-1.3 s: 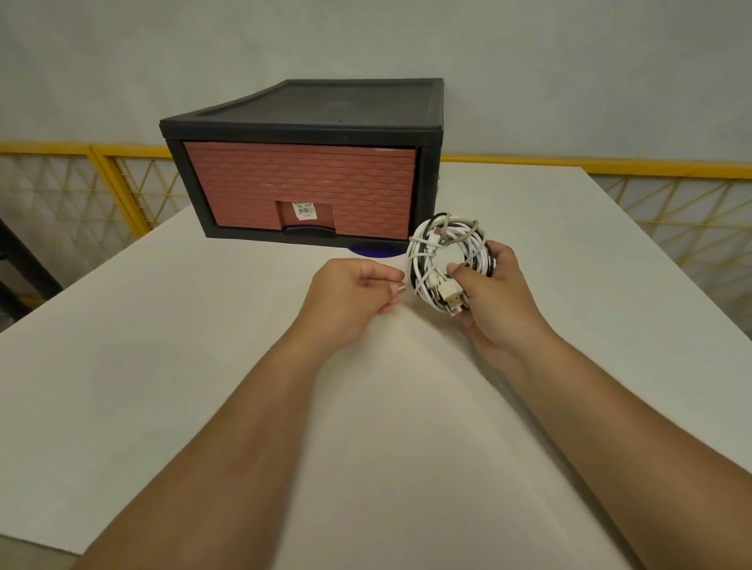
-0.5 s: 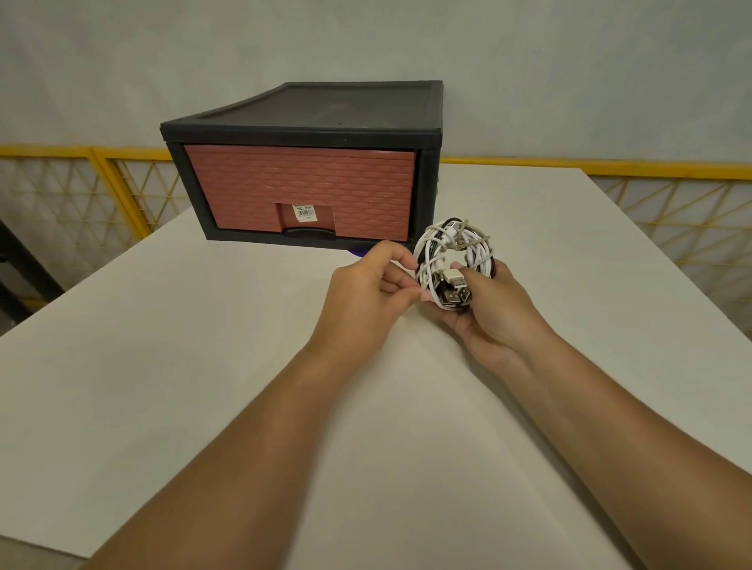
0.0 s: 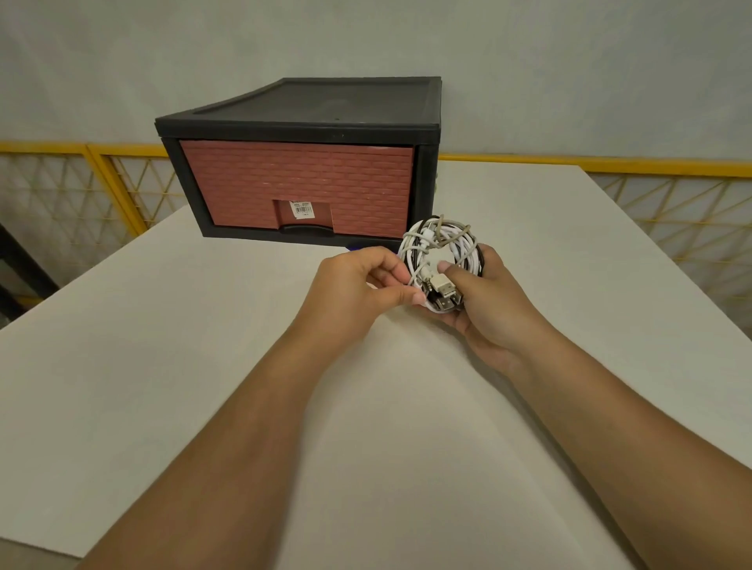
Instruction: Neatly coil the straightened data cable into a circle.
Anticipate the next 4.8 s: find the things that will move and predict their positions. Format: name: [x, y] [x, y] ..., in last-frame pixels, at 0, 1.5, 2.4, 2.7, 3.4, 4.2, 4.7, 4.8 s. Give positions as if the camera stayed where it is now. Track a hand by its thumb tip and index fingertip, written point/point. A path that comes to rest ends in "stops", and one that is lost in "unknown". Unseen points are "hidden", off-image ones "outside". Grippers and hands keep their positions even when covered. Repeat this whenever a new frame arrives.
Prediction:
coiled bundle of white and black data cables: [441, 264] [438, 245] [439, 235] [440, 233] [434, 232] [429, 239] [442, 234] [444, 235]
left hand: [427, 298]/[411, 285] [421, 275]/[413, 267] [415, 266]/[413, 259] [415, 264]/[413, 256] [403, 247]/[399, 244] [402, 254]/[402, 254] [395, 244]/[401, 231] [388, 242]/[401, 227]
right hand: [437, 262]/[439, 243] [420, 274]/[431, 224] [419, 259]/[427, 221] [424, 263]/[422, 226] [407, 256]/[426, 225] [403, 269]/[439, 222] [422, 250]/[421, 222] [428, 251]/[422, 224]

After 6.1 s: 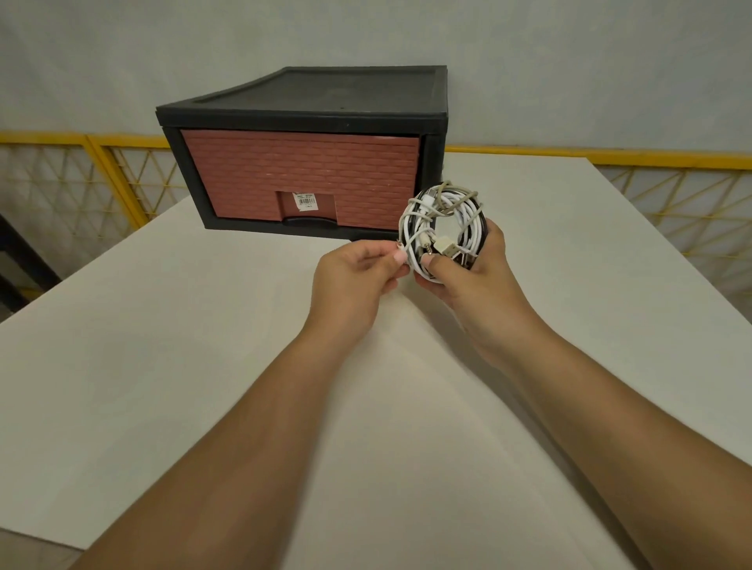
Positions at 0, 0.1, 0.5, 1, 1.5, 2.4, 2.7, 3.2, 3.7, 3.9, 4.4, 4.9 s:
coiled bundle of white and black data cables: [443, 233] [443, 231] [440, 234] [433, 232] [437, 233] [439, 240] [434, 241] [435, 237] [436, 241] [432, 249] [435, 251] [435, 245]
right hand: [422, 256]/[455, 207] [426, 254]/[455, 208] [422, 261]/[455, 208] [419, 261]/[449, 210] [414, 271]/[452, 211] [416, 277]/[452, 219] [415, 279]/[447, 221] [414, 278]/[447, 217] [410, 280]/[451, 225] [410, 268]/[440, 229] [442, 251]/[437, 237] [444, 245]/[443, 223]

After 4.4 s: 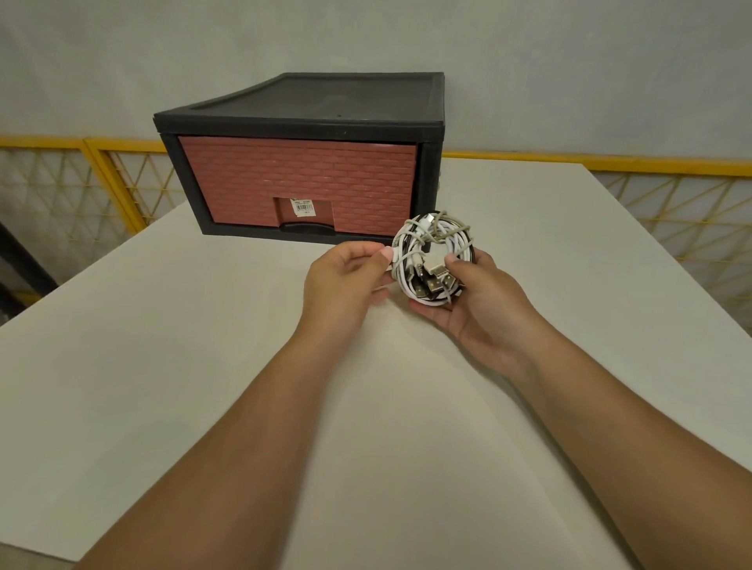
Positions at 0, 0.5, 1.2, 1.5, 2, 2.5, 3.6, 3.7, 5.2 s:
coiled bundle of white and black data cables: [432, 259] [432, 253] [427, 256] [418, 256] [396, 255] [399, 253] [390, 254] stops
left hand: [388, 251]/[390, 250] [390, 252]/[389, 254] [388, 255]/[385, 258] [381, 257]/[384, 267] [378, 269]/[385, 275] [377, 269]/[382, 273] [378, 250]/[377, 258] stops
right hand: [440, 258]/[434, 244] [441, 252]/[440, 231] [437, 257]/[437, 234] [424, 261]/[434, 228] [406, 277]/[403, 228] [408, 276]/[407, 225] [407, 279]/[390, 231] stops

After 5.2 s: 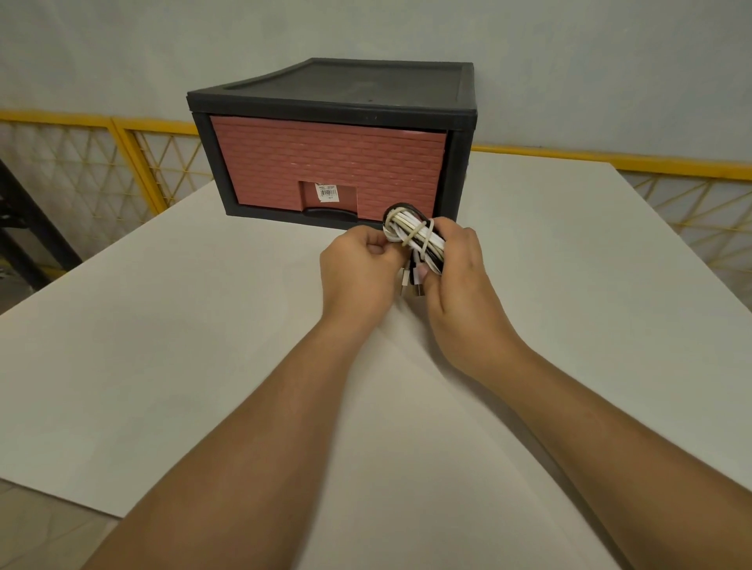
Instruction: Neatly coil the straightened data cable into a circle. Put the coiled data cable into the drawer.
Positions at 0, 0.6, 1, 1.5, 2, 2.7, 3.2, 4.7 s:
coiled bundle of white and black data cables: [415, 242] [432, 242] [426, 238] [453, 244] [445, 258] [447, 251] [444, 243] [424, 254]
left hand: [400, 238]/[396, 243] [401, 253]/[407, 258] [397, 243]/[405, 242] [408, 248]/[408, 239] [415, 245]/[426, 245] [407, 245]/[422, 243] [402, 251]/[407, 258] [345, 103]/[326, 179]
right hand: [428, 268]/[422, 221] [441, 256]/[439, 218] [437, 253]/[437, 212] [458, 254]/[455, 224] [454, 245]/[444, 226] [437, 267]/[442, 224] [423, 270]/[433, 240] [433, 151]/[428, 97]

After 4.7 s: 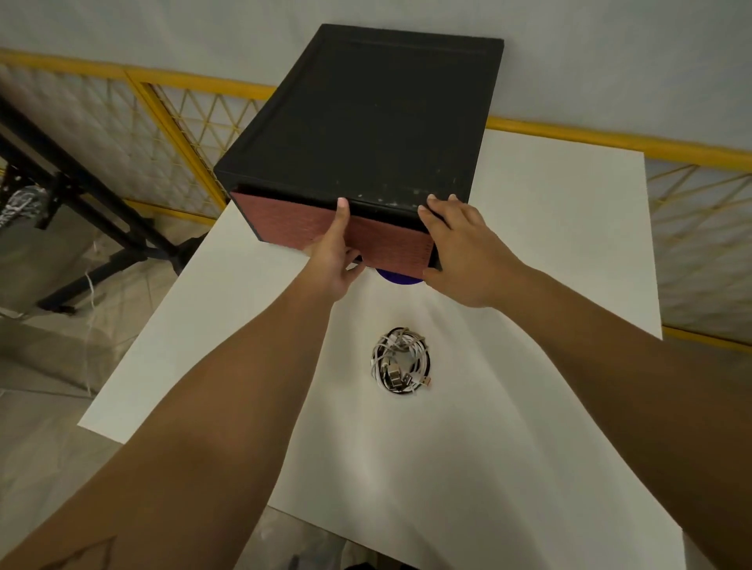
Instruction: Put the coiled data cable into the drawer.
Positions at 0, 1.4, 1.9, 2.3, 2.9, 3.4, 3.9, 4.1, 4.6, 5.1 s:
coiled bundle of white and black data cables: [401, 361] [392, 397] [383, 413] [326, 282] [315, 264] [290, 258] [290, 258] [290, 258] hidden hidden
red plastic drawer: [335, 236] [311, 279] [311, 279] [311, 279] [311, 279] [311, 279] [316, 284] [319, 272] [331, 234] [333, 230]
left hand: [349, 197]/[338, 231] [367, 381]/[369, 376] [365, 393]/[364, 370] [323, 256]/[333, 261] [320, 248]/[319, 248] [285, 256]/[281, 243] [308, 299]/[223, 275] [313, 280]/[233, 257] [335, 217]/[267, 198] [321, 248]/[307, 252]
right hand: [418, 266]/[421, 202] [395, 398]/[414, 359] [392, 428]/[415, 357] [352, 296]/[375, 229] [375, 247]/[380, 190] [378, 250]/[381, 192] [371, 249]/[381, 193] [369, 247]/[381, 192] [374, 246]/[382, 192] [376, 243]/[382, 192]

